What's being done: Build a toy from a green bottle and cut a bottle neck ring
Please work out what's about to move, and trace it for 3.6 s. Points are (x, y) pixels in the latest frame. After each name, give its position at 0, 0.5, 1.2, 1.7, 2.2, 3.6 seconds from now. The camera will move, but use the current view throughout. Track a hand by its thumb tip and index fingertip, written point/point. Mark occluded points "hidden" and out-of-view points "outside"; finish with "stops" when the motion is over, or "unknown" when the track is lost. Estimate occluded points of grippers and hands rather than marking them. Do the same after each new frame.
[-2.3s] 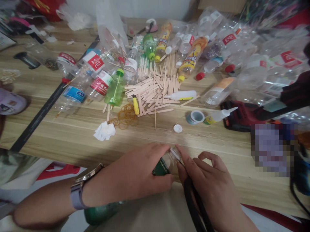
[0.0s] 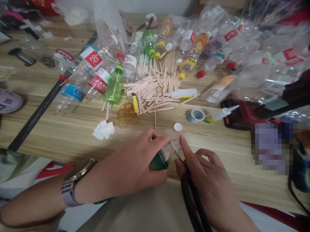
green-labeled plastic bottle: (133, 175) (146, 172) (140, 174) (135, 175) (133, 174) (140, 171)
black scissors: (190, 186) (190, 187) (209, 190) (189, 187) (197, 188) (190, 186)
left hand: (167, 169)/(178, 140) (168, 170)/(177, 143) (163, 177)/(174, 152) (164, 171)/(171, 147) (163, 172)/(170, 147) (164, 165)/(167, 143)
right hand: (182, 160)/(180, 131) (185, 161)/(178, 136) (189, 159)/(182, 148) (185, 162)/(176, 134) (181, 159)/(171, 142) (178, 158)/(173, 133)

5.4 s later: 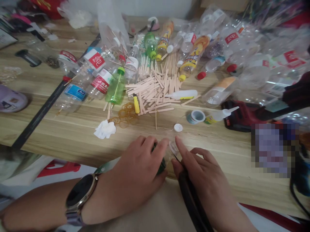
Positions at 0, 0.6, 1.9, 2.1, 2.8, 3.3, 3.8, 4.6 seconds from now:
green-labeled plastic bottle: (132, 170) (148, 173) (130, 172) (130, 172) (127, 172) (127, 171) (130, 167) (132, 171)
black scissors: (189, 188) (194, 185) (187, 184) (184, 182) (202, 188) (196, 158) (202, 141) (206, 143)
white bottle neck ring: (174, 149) (177, 149) (172, 149) (173, 149) (173, 153) (167, 151) (167, 148) (168, 170)
left hand: (164, 167)/(170, 145) (165, 171)/(173, 147) (162, 169)/(168, 150) (161, 168)/(169, 150) (159, 170)/(168, 153) (153, 168)/(163, 147) (151, 165)/(162, 141) (143, 202)/(153, 164)
right hand: (177, 160)/(176, 130) (178, 157)/(172, 140) (176, 159)/(171, 132) (180, 158)/(170, 129) (188, 157)/(177, 151) (194, 146)/(189, 135) (196, 144)/(193, 132) (162, 172)/(160, 166)

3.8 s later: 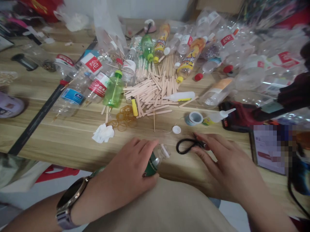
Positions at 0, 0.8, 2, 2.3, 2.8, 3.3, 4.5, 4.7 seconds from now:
green-labeled plastic bottle: (128, 173) (129, 177) (129, 173) (128, 174) (132, 181) (134, 186) (118, 163) (121, 165)
white bottle neck ring: (165, 151) (166, 175) (162, 161) (164, 160) (168, 178) (173, 188) (161, 140) (160, 143)
left hand: (150, 169)/(160, 145) (141, 209)/(151, 169) (149, 182)/(151, 164) (147, 184)/(147, 167) (148, 210)/(153, 173) (143, 219)/(158, 178) (146, 152)/(152, 142) (146, 153)/(151, 148)
right hand: (194, 147)/(191, 134) (160, 178)/(158, 171) (167, 150)/(154, 147) (152, 163)/(166, 165) (155, 188)/(174, 182) (163, 195)/(184, 192) (165, 148)/(154, 141) (164, 153)/(155, 145)

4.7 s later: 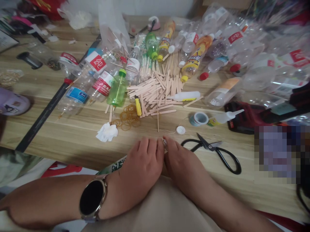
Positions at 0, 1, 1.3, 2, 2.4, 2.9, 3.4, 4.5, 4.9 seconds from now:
green-labeled plastic bottle: (126, 165) (122, 173) (124, 175) (126, 177) (130, 185) (129, 183) (132, 162) (136, 163) (130, 167)
black scissors: (212, 150) (205, 146) (204, 148) (200, 171) (190, 138) (196, 133) (194, 168) (192, 172) (178, 157)
white bottle neck ring: (165, 143) (163, 138) (166, 140) (168, 140) (177, 150) (176, 148) (165, 127) (170, 131) (164, 126)
left hand: (150, 154)/(156, 148) (160, 150)/(160, 146) (161, 149)/(163, 148) (164, 152)/(164, 150) (170, 167)/(170, 158) (170, 170)/(169, 157) (162, 137)/(160, 138) (178, 138)/(168, 141) (172, 131)/(158, 139)
right hand: (168, 154)/(160, 145) (214, 149)/(211, 142) (220, 154)/(210, 149) (201, 159)/(198, 154) (193, 140)/(193, 140) (180, 129)/(176, 129) (180, 140)/(171, 129) (182, 143)/(190, 123) (176, 136)/(168, 115)

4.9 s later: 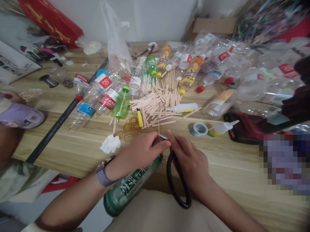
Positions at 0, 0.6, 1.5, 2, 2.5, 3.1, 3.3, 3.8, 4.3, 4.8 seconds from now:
green-labeled plastic bottle: (132, 179) (133, 176) (137, 181) (141, 182) (141, 139) stops
black scissors: (175, 168) (189, 160) (204, 163) (214, 160) stops
white bottle neck ring: (163, 137) (162, 137) (171, 151) (200, 139) (193, 145) (187, 150) (184, 152) (188, 164) (184, 167) (183, 163)
left hand: (171, 142)/(158, 150) (168, 140)/(160, 149) (179, 162)/(167, 161) (175, 175)/(166, 172) (152, 126)/(150, 118) (141, 139)/(130, 112) (142, 150)/(130, 121) (173, 174)/(172, 156) (184, 169)/(179, 182) (182, 164)/(178, 177)
right hand: (175, 147)/(166, 128) (170, 143)/(159, 136) (202, 159)/(196, 146) (202, 138)/(197, 144) (198, 142)/(193, 144) (192, 146)/(189, 153) (188, 148)/(185, 153) (191, 157)/(189, 167) (190, 165)/(187, 172) (188, 162)/(183, 166)

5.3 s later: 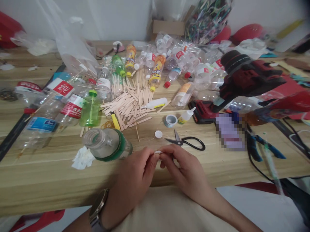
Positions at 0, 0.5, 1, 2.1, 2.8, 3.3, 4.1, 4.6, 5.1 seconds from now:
black scissors: (184, 144) (184, 144) (184, 144) (184, 144) (184, 144) (184, 144) (182, 148) (195, 160) (184, 166)
white bottle neck ring: (158, 153) (159, 154) (161, 157) (163, 156) (164, 159) (164, 157) (160, 149) (157, 145) (156, 143)
left hand: (158, 154)/(158, 165) (157, 156)/(158, 168) (162, 159)/(160, 171) (159, 158)/(156, 171) (162, 157)/(162, 159) (165, 161)/(163, 163) (161, 148)/(157, 152) (157, 144)/(153, 149) (157, 142)/(153, 146)
right hand: (163, 154)/(159, 157) (161, 153)/(159, 158) (161, 154)/(164, 163) (168, 156)/(172, 168) (163, 153)/(171, 166) (166, 156)/(169, 169) (181, 153)/(182, 140) (190, 162)/(178, 151) (193, 163)/(168, 168)

